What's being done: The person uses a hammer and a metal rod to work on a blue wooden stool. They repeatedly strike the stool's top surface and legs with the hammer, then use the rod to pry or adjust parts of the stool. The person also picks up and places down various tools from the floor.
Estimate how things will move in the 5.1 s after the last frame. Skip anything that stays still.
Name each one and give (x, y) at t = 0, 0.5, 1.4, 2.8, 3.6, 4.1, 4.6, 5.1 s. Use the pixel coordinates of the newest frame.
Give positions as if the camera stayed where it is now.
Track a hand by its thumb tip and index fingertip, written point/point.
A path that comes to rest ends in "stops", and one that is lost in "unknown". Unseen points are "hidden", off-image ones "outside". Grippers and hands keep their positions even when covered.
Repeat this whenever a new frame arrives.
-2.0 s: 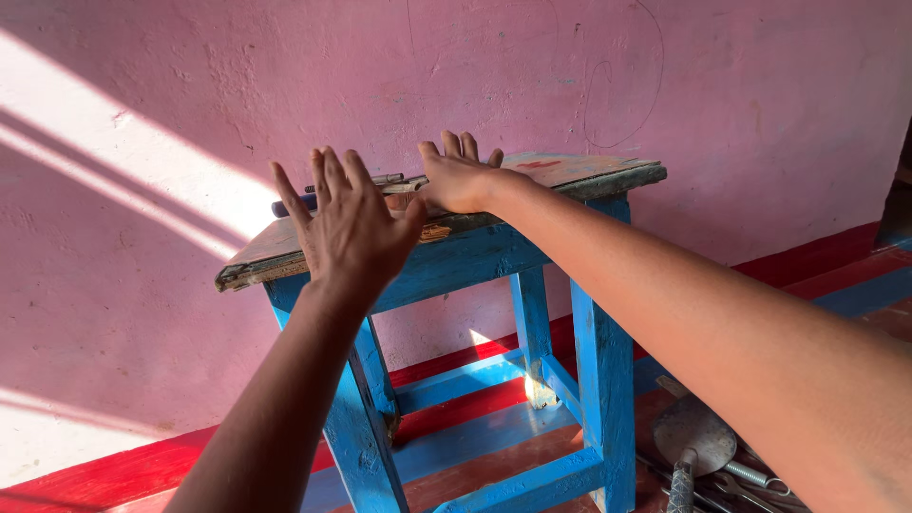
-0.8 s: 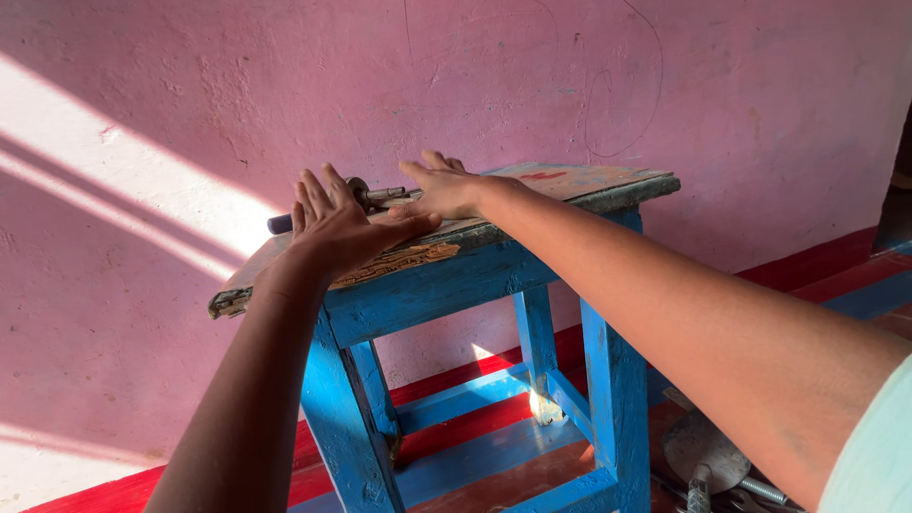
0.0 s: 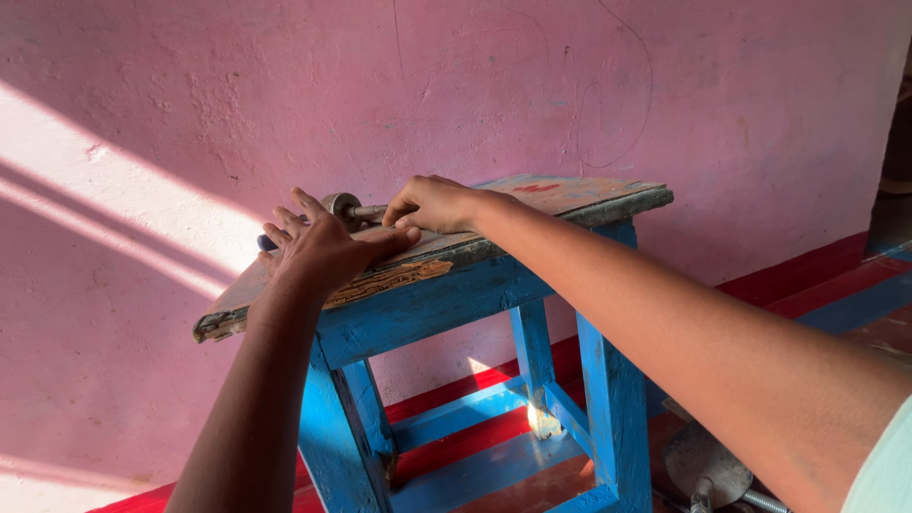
metal rotor cylinder on a shaft: (341, 211) (341, 211) (311, 219) (328, 216) (377, 204) (379, 202) (364, 207) (376, 204)
left hand: (416, 245)/(325, 210) (427, 242)/(303, 195) (406, 237)/(329, 226) (378, 232)/(350, 250) (276, 251)/(218, 195) (338, 256)/(231, 201) stops
right hand: (400, 229)/(390, 225) (443, 198)/(421, 201) (393, 241)/(390, 210) (379, 225)/(398, 201) (399, 219)/(391, 192) (418, 210)/(424, 203) (364, 223)/(355, 185) (387, 215)/(389, 216)

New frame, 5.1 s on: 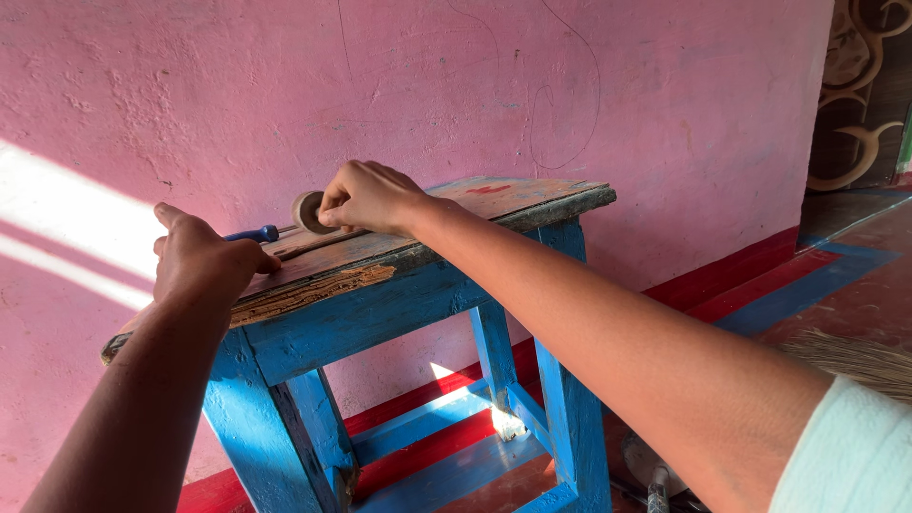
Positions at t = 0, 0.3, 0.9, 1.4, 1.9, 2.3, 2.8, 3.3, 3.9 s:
metal rotor cylinder on a shaft: (314, 212) (337, 211) (326, 214) (328, 212) (335, 210) (335, 211) (309, 220) (305, 223) (315, 219)
left hand: (276, 268)/(152, 213) (277, 268)/(155, 214) (281, 268)/(166, 216) (283, 269)/(172, 217) (281, 270)/(179, 223) (281, 268)/(182, 222) (278, 264)/(244, 220) (295, 262)/(281, 252) (265, 253)/(274, 238)
right hand: (328, 223)/(330, 223) (335, 187)/(349, 184) (316, 215)/(323, 193) (346, 221)/(343, 198) (380, 210)/(371, 204) (375, 201)/(375, 196) (357, 181)/(363, 200) (353, 168)/(357, 195) (365, 175)/(375, 198)

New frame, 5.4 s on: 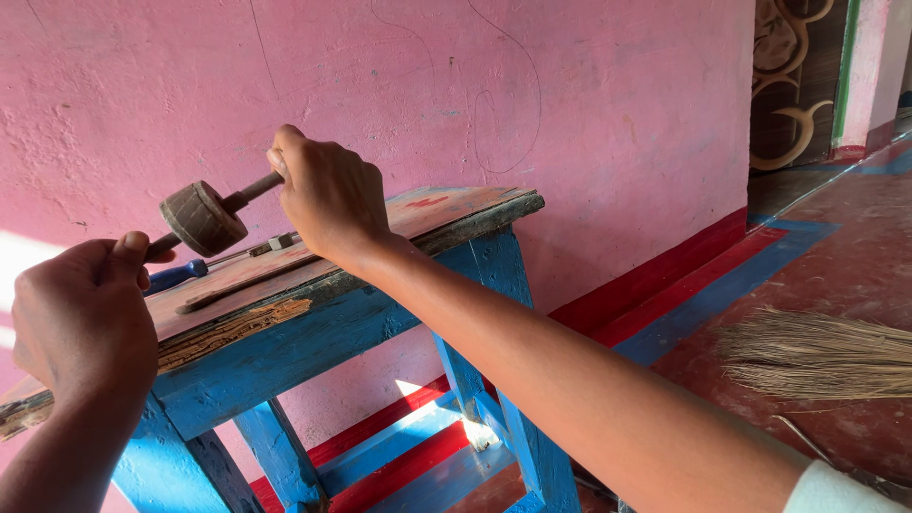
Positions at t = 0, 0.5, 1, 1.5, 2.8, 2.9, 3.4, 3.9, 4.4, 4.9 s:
metal rotor cylinder on a shaft: (204, 219) (225, 240) (214, 257) (210, 265) (234, 246) (239, 261) (244, 265) (236, 268) (248, 272) (262, 276)
left hand: (132, 238)/(144, 263) (150, 243)/(155, 267) (133, 256)/(149, 267) (101, 251)/(127, 261) (108, 255)/(148, 252) (132, 302)/(165, 274) (139, 284)/(169, 282) (120, 277)/(156, 284) (124, 278)/(143, 268) (173, 309)/(175, 282)
right hand: (278, 154)/(289, 170) (310, 187)/(321, 211) (289, 188)/(308, 215) (278, 203)/(298, 238) (309, 210)/(291, 214) (306, 214)/(286, 212) (284, 222)/(283, 224) (260, 213)/(257, 214) (282, 198)/(289, 229) (319, 190)/(295, 204)

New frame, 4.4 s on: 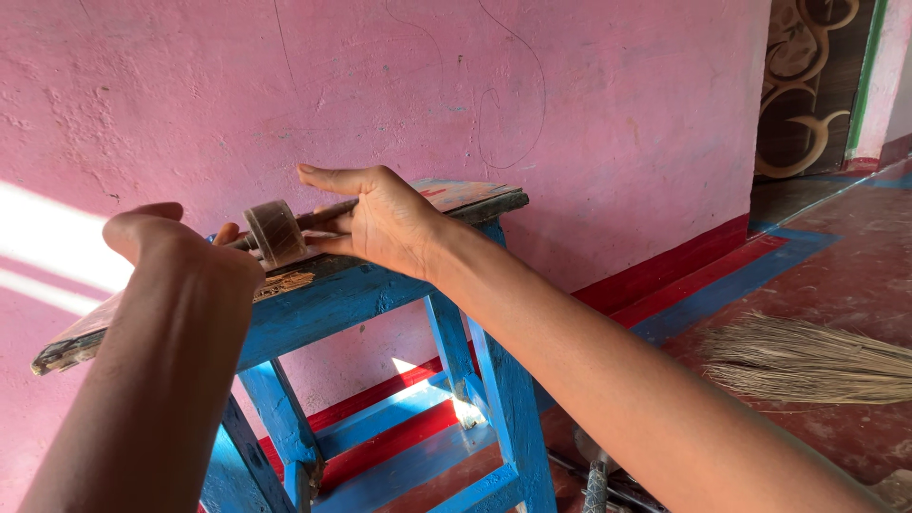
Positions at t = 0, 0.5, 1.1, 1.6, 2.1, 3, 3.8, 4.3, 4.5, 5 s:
metal rotor cylinder on a shaft: (275, 234) (288, 238) (313, 244) (338, 249) (400, 279) (424, 292) (467, 325) (496, 340) (508, 346) (542, 366)
left hand: (169, 232)/(183, 226) (209, 262)/(210, 240) (242, 260)/(251, 240) (256, 245)/(272, 241) (335, 262)/(333, 267) (360, 274)/(365, 289) (402, 324)/(401, 325) (438, 343)/(444, 341) (450, 353)/(464, 352) (490, 378)/(507, 394)
right hand: (310, 168)/(312, 197) (342, 163)/(320, 175) (373, 178)/(351, 186) (402, 195)/(380, 205) (439, 259)/(434, 250) (467, 283)/(466, 280) (521, 306)/(513, 288) (548, 325)/(539, 302) (561, 332)/(549, 308) (580, 346)/(570, 324)

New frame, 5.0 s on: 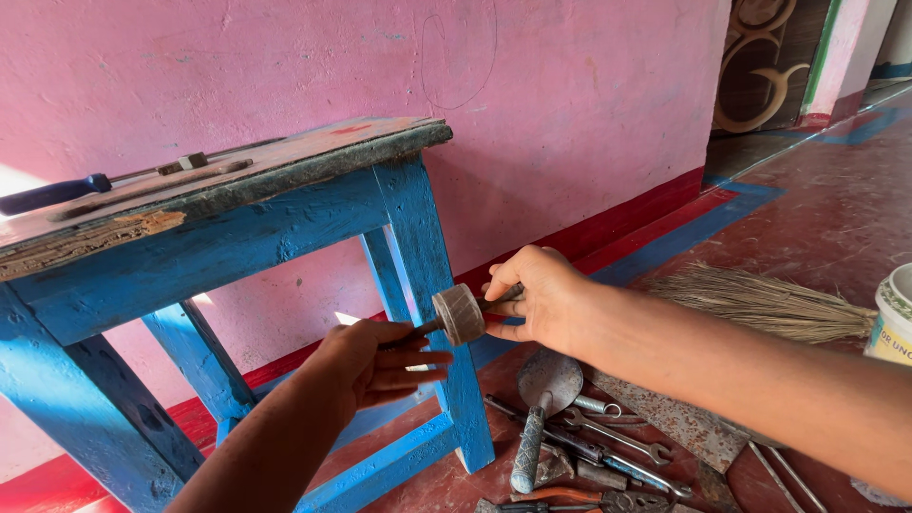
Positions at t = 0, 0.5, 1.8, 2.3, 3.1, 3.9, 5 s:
metal rotor cylinder on a shaft: (457, 313) (465, 339) (531, 381) (546, 374) (566, 381) (578, 402) (599, 430)
left hand: (402, 327)/(422, 344) (418, 357)/(432, 386) (485, 403)/(501, 426) (508, 393)/(512, 415) (555, 413)/(551, 414) (581, 448)/(576, 452) (618, 480)/(616, 482)
right hand: (491, 291)/(490, 270) (495, 302)/(491, 291) (556, 334)/(544, 327) (570, 332)/(560, 328) (591, 341)/(574, 326) (576, 350)/(567, 349) (572, 376)/(580, 389)

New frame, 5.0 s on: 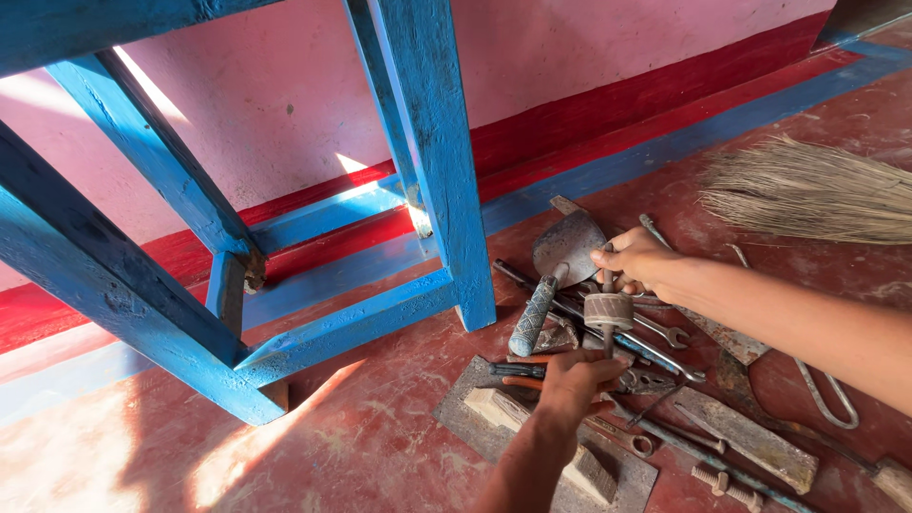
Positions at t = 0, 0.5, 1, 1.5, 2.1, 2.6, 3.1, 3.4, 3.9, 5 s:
metal rotor cylinder on a shaft: (608, 311) (637, 301) (671, 322) (679, 325) (672, 313) (681, 316) stops
left hand: (619, 362)/(617, 365) (676, 352)/(668, 338) (662, 335)/(636, 317) (660, 346)/(620, 328) (667, 347)/(635, 326) (679, 364)/(628, 327) (645, 358)/(606, 321) (633, 348)/(602, 319) (543, 274)/(537, 259) (294, 169)/(313, 157)
right hand: (591, 254)/(598, 269) (590, 253)/(602, 272) (616, 285)/(632, 300) (649, 282)/(649, 292) (668, 319)/(660, 304) (663, 320)/(648, 305) (663, 317)/(651, 299) (659, 318)/(645, 294) (648, 239)/(633, 209) (405, 156)/(385, 120)

